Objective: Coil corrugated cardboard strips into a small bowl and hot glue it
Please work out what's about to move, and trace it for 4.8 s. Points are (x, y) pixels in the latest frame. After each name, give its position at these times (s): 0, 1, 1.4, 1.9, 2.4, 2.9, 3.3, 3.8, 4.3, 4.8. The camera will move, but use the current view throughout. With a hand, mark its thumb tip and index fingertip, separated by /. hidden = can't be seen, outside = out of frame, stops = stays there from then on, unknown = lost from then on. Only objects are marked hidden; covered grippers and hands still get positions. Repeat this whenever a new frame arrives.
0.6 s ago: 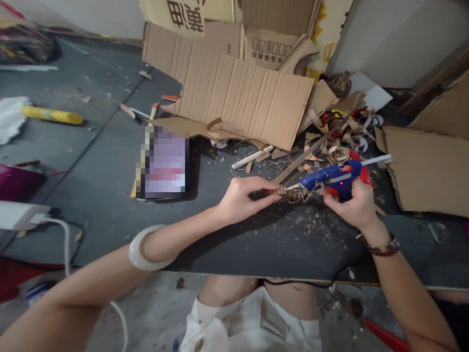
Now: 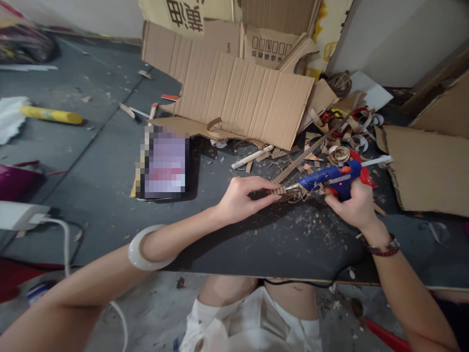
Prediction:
blue hot glue gun: (337, 179) (382, 159) (409, 154) (400, 158) (395, 160) stops
coiled corrugated cardboard disc: (277, 195) (277, 195) (278, 194) (278, 194) (278, 194) (279, 195) (278, 197) (276, 191) (270, 184) (270, 185)
long corrugated cardboard strip: (298, 162) (298, 162) (298, 162) (298, 162) (298, 162) (298, 162) (306, 152) (311, 150) (309, 157) (308, 159)
left hand: (278, 197)/(280, 190) (278, 197)/(280, 190) (279, 198)/(281, 190) (279, 197)/(280, 190) (279, 197)/(280, 189) (278, 198)/(281, 190) (279, 199)/(283, 193) (277, 193)/(278, 186) (272, 185)/(274, 179) (273, 185)/(274, 179)
right hand: (327, 191)/(339, 191) (357, 170)/(381, 159) (398, 166)/(410, 161) (390, 169)/(403, 165) (384, 171)/(398, 174) (358, 178)/(353, 175) (284, 177)/(275, 176) (306, 157)/(287, 155) (307, 166)/(283, 171) (307, 168)/(283, 175)

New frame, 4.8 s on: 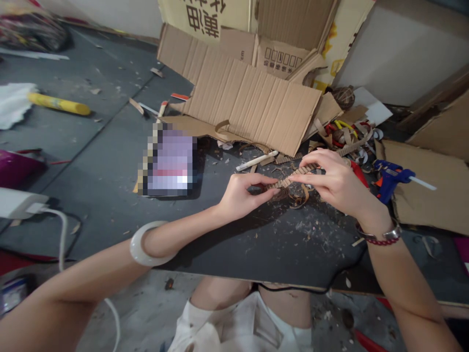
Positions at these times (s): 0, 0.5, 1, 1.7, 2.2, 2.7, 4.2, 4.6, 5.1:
right hand: (311, 176)/(289, 181) (312, 178)/(290, 182) (311, 177)/(290, 179) (310, 182)/(291, 186) (310, 182)/(291, 185) (308, 181)/(291, 182) (308, 184)/(290, 183) stops

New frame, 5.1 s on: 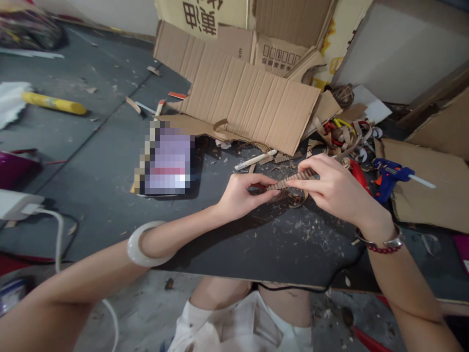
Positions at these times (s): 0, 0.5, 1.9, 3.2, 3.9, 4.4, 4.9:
long corrugated cardboard strip: (314, 172) (314, 172) (334, 164) stops
right hand: (306, 184)/(288, 183) (306, 184)/(287, 183) (294, 185)/(283, 184) stops

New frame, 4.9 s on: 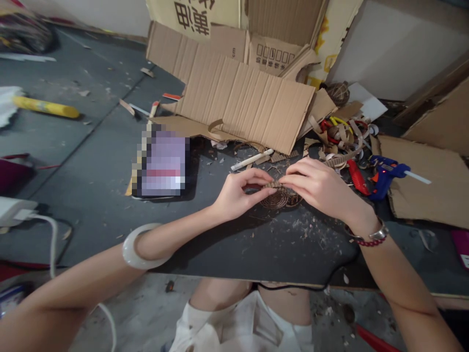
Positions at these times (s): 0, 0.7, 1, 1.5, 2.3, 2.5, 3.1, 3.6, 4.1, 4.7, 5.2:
long corrugated cardboard strip: (332, 163) (332, 163) (332, 162) (327, 152) (317, 151) (317, 152) (319, 156) stops
right hand: (291, 186)/(281, 183) (288, 186)/(280, 184) (286, 188)/(277, 185) (288, 183)/(278, 180) (296, 188)/(277, 184) (293, 188)/(280, 185) (291, 186)/(289, 188) (283, 184)/(275, 181) (279, 186)/(273, 182) (279, 184)/(272, 185) (281, 185)/(276, 181)

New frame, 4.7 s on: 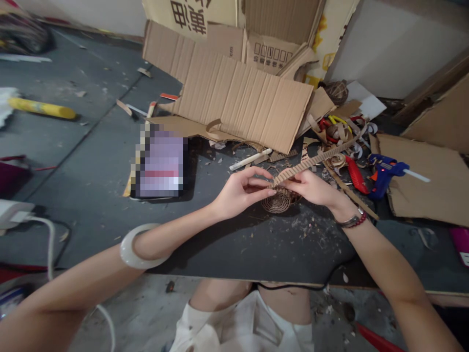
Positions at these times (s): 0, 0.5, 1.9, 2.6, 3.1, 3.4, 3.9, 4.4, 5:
coiled corrugated cardboard disc: (277, 199) (277, 200) (277, 200) (276, 199) (276, 199) (276, 199) (276, 199) (271, 193) (270, 192)
right hand: (277, 184)/(271, 184) (279, 185)/(275, 181) (279, 182)/(280, 187) (286, 177)/(287, 183) (286, 187)/(287, 184) (287, 179)/(287, 181) (286, 185)/(284, 181) (278, 173)/(288, 186) (274, 177)/(290, 188)

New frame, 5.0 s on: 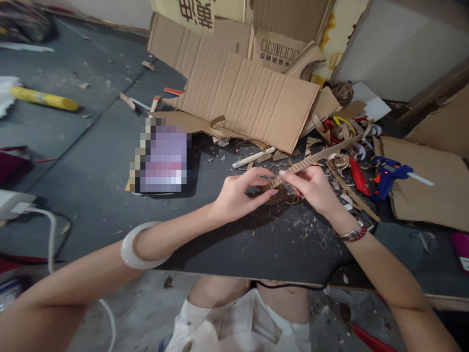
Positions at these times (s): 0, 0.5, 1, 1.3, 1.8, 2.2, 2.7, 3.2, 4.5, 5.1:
coiled corrugated cardboard disc: (273, 191) (274, 192) (274, 191) (274, 192) (274, 192) (274, 192) (275, 194) (273, 191) (273, 178) (276, 217)
long corrugated cardboard strip: (319, 156) (319, 159) (319, 159) (319, 159) (319, 159) (319, 160) (319, 160) (319, 159) (319, 113) (259, 132)
left hand: (275, 192)/(272, 178) (275, 193)/(273, 180) (274, 193)/(272, 179) (273, 194)/(273, 179) (274, 193)/(273, 180) (274, 194)/(272, 180) (276, 195)/(272, 183) (276, 192)/(271, 182) (270, 183)/(275, 167) (271, 230)/(283, 209)
right hand: (279, 176)/(293, 188) (277, 178)/(282, 187) (280, 174)/(294, 193) (276, 177)/(291, 193) (276, 178)/(280, 191) (278, 174)/(294, 195) (276, 178)/(288, 195) (278, 174)/(287, 186) (290, 182)/(286, 165) (287, 236)/(277, 202)

